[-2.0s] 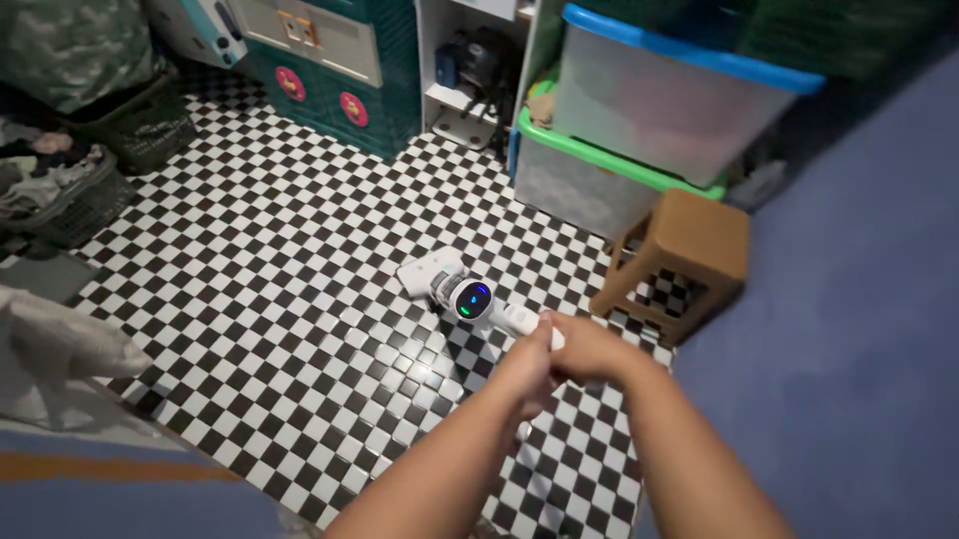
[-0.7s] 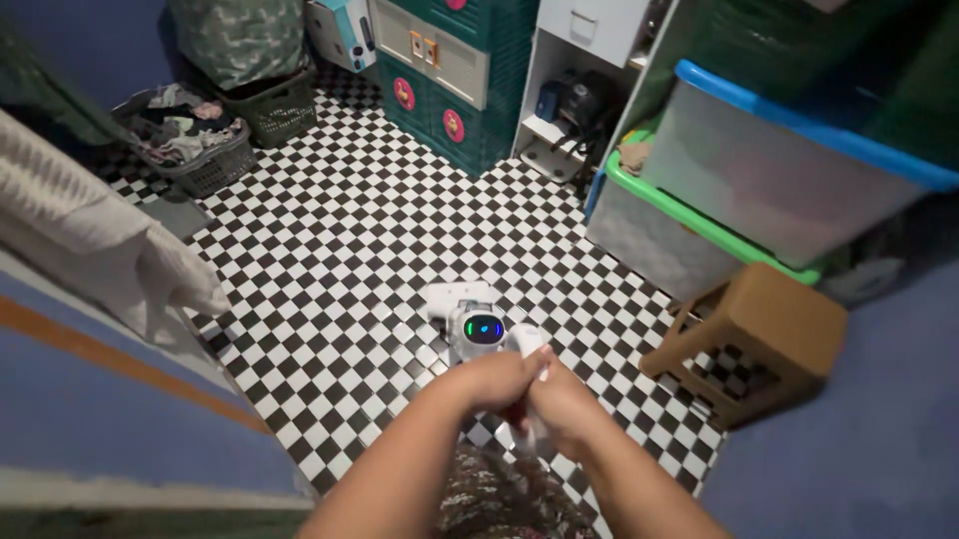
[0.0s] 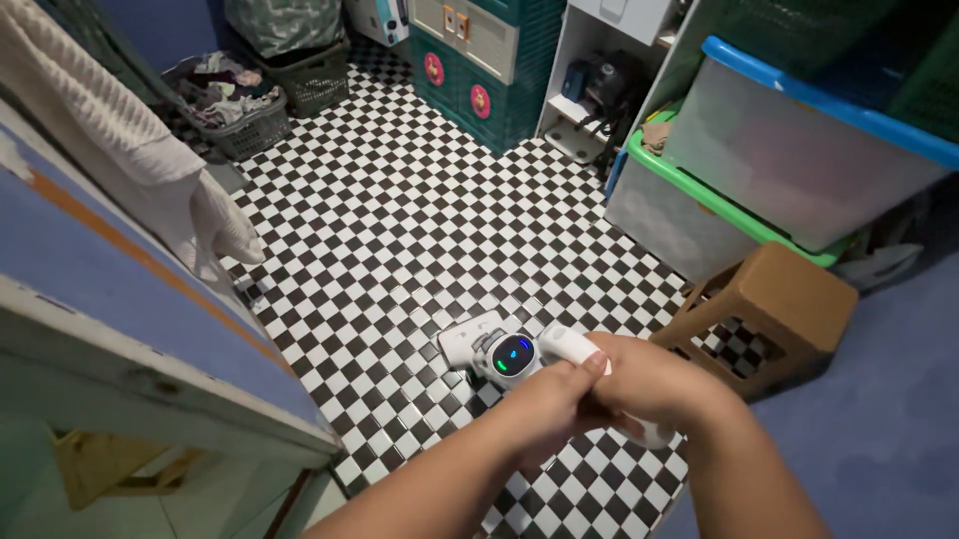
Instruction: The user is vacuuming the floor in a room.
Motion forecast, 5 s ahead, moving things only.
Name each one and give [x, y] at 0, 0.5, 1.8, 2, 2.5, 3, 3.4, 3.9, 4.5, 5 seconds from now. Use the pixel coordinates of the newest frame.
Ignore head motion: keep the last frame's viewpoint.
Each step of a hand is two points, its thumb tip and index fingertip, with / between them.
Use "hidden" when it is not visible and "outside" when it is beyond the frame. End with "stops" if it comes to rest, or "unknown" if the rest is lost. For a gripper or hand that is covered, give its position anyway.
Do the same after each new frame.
white upright vacuum cleaner: [512, 356] [460, 247] [403, 248] [407, 292] [427, 393] [377, 353] [298, 311] [267, 276] [270, 299] outside
left hand: [595, 353]/[627, 379] [534, 265]/[556, 279] [465, 272]/[465, 321] [490, 309]/[511, 345] [535, 364]/[573, 385] [481, 327]/[519, 328] [399, 317]/[424, 324] [336, 298]/[362, 320] [353, 301]/[397, 324] [294, 524]/outside
right hand: [595, 391]/[571, 374] [516, 282]/[506, 282] [446, 285]/[445, 287] [488, 360]/[480, 353] [536, 413]/[512, 390] [483, 369]/[454, 355] [377, 346]/[363, 329] [321, 335]/[323, 314] [337, 334]/[343, 333] outside

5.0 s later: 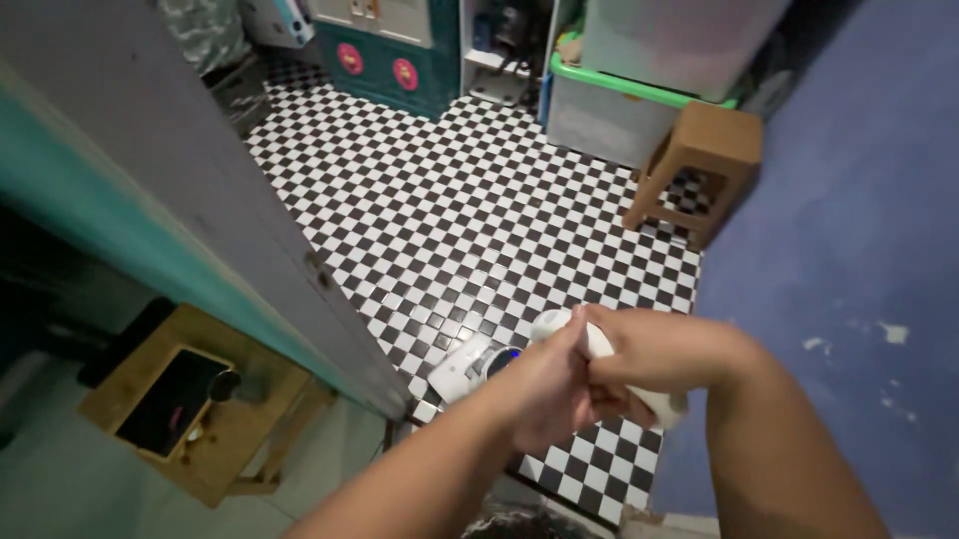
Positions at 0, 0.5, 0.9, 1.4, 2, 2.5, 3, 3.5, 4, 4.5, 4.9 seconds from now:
white upright vacuum cleaner: [501, 361] [597, 326] [500, 252] [488, 210] [554, 331] [598, 418] [595, 253] [614, 213] [625, 265] [623, 375] [616, 381]
left hand: [577, 308]/[646, 355] [591, 283]/[620, 324] [547, 256]/[570, 289] [531, 239]/[552, 259] [628, 318]/[660, 372] [630, 316]/[626, 376] [641, 245]/[645, 290] [623, 252]/[639, 280] [656, 296]/[671, 327] [733, 392]/[711, 439] [727, 339]/[703, 378]
right hand: [593, 367]/[577, 343] [584, 325]/[576, 324] [542, 288]/[558, 275] [528, 262]/[536, 246] [623, 362]/[635, 344] [621, 355]/[621, 361] [625, 257]/[617, 259] [618, 266]/[621, 269] [643, 308]/[643, 315] [685, 413]/[668, 408] [692, 343]/[674, 334]

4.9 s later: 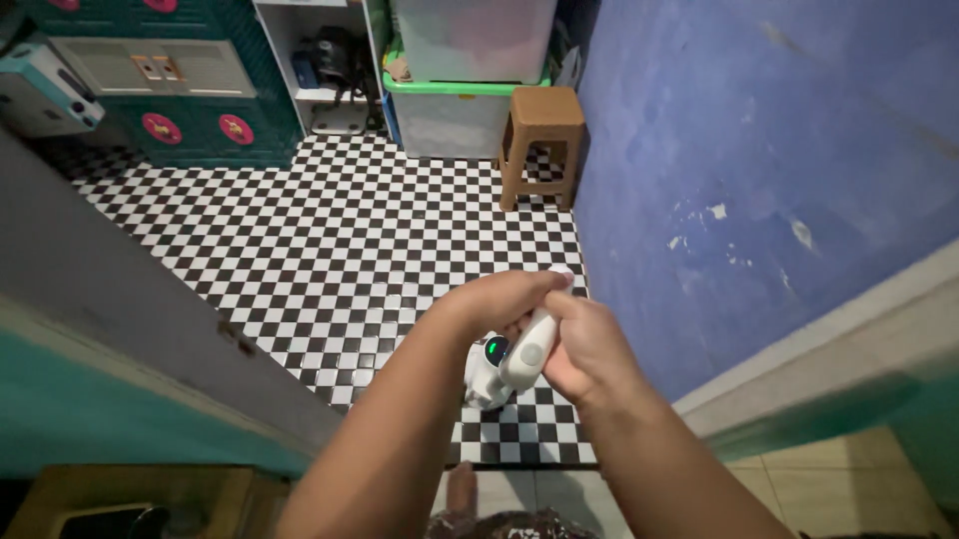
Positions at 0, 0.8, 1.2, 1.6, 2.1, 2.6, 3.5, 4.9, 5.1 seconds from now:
white upright vacuum cleaner: [499, 353] [526, 208] [529, 193] [566, 226] [660, 362] [730, 419] [597, 231] [590, 240] [600, 302]
left hand: [567, 277]/[564, 318] [547, 231]/[555, 252] [556, 220]/[568, 243] [605, 242]/[617, 269] [747, 346]/[758, 386] [810, 350]/[797, 403] [655, 213]/[655, 263] [628, 250]/[629, 280] [642, 312]/[638, 346]
right hand: [544, 293]/[529, 291] [535, 243]/[535, 246] [552, 220]/[544, 233] [597, 242]/[583, 253] [739, 366]/[724, 374] [786, 373]/[770, 371] [648, 226]/[643, 224] [616, 275]/[615, 265] [625, 336]/[625, 326]

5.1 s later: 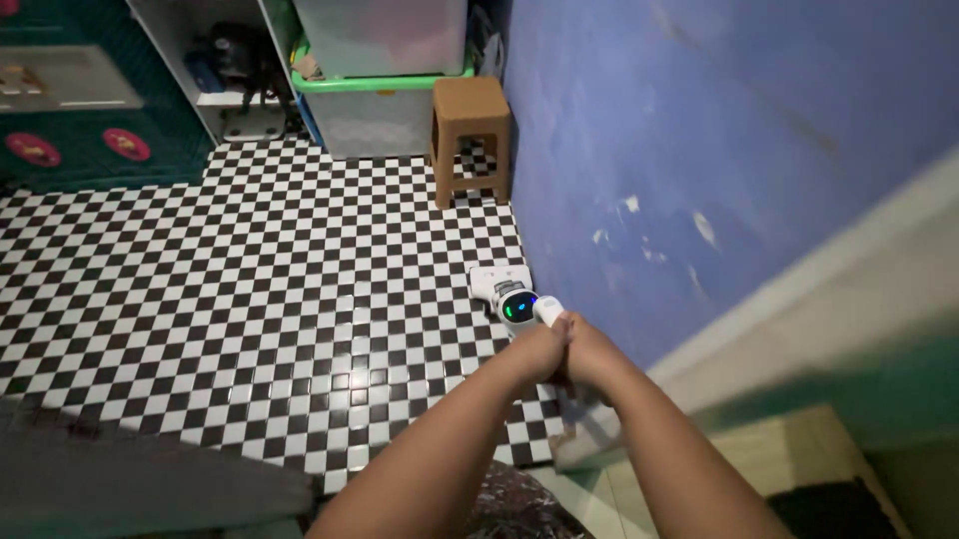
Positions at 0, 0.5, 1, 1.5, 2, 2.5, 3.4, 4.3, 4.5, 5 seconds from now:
white upright vacuum cleaner: [520, 307] outside [663, 503] [488, 425] [564, 484] outside [448, 491] outside outside outside
left hand: [564, 314]/[565, 348] [641, 440]/[618, 513] [685, 497]/[711, 535] [556, 444]/[558, 476] [637, 514]/outside outside [518, 469]/[531, 477] outside outside outside/[561, 530]
right hand: [545, 346]/[546, 333] [598, 472]/[587, 485] outside/[636, 521] [524, 462]/[520, 453] [582, 512]/[564, 508] outside [520, 515]/[490, 506] outside outside outside

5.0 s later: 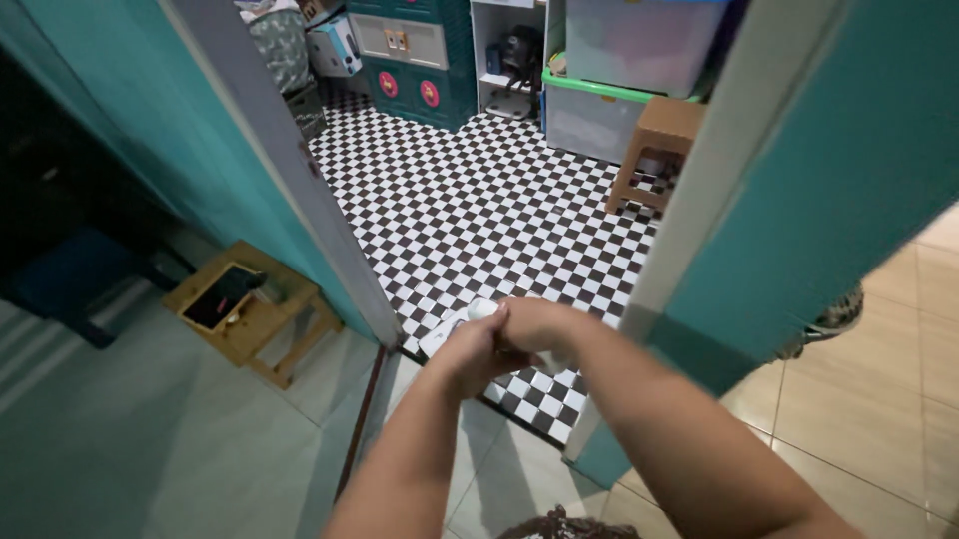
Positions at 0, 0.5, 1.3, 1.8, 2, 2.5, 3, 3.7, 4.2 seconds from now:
white upright vacuum cleaner: [472, 316] [434, 300] [481, 429] outside outside outside [489, 528] [380, 430] [377, 395]
left hand: [500, 306]/[525, 328] [468, 319]/[489, 336] [544, 404]/[533, 450] outside outside outside [527, 462]/[545, 466] [376, 353]/[406, 337] [380, 313]/[410, 296]
right hand: [502, 334]/[491, 334] [464, 327]/[457, 329] [512, 430]/[503, 455] outside outside outside [519, 517]/[519, 497] [382, 389]/[379, 395] [391, 333]/[384, 338]

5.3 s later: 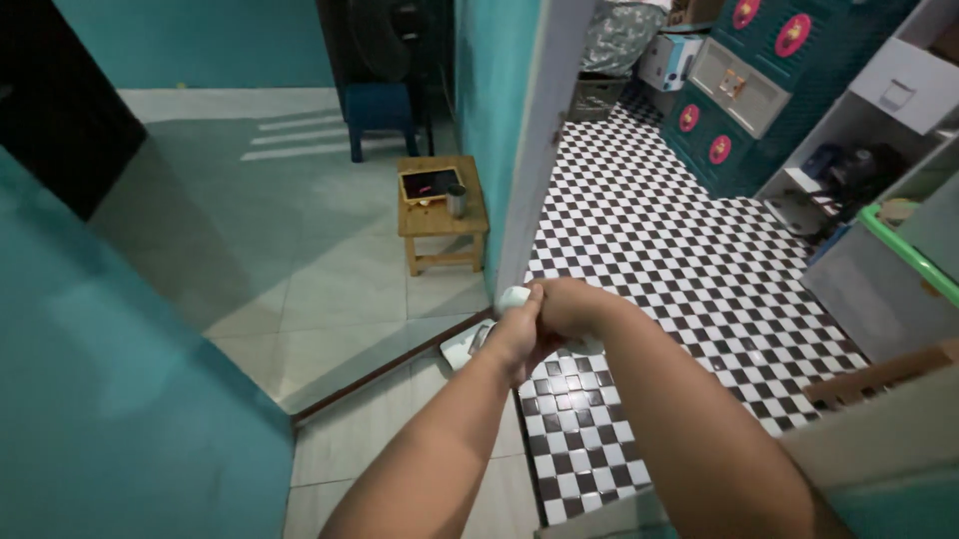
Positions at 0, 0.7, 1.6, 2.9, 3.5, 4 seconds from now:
white upright vacuum cleaner: [482, 337] [477, 469] outside outside outside outside
left hand: [537, 287]/[565, 301] [540, 452]/[555, 467] outside outside outside outside/[476, 527]
right hand: [533, 313]/[521, 313] [511, 495]/[517, 496] outside outside outside outside

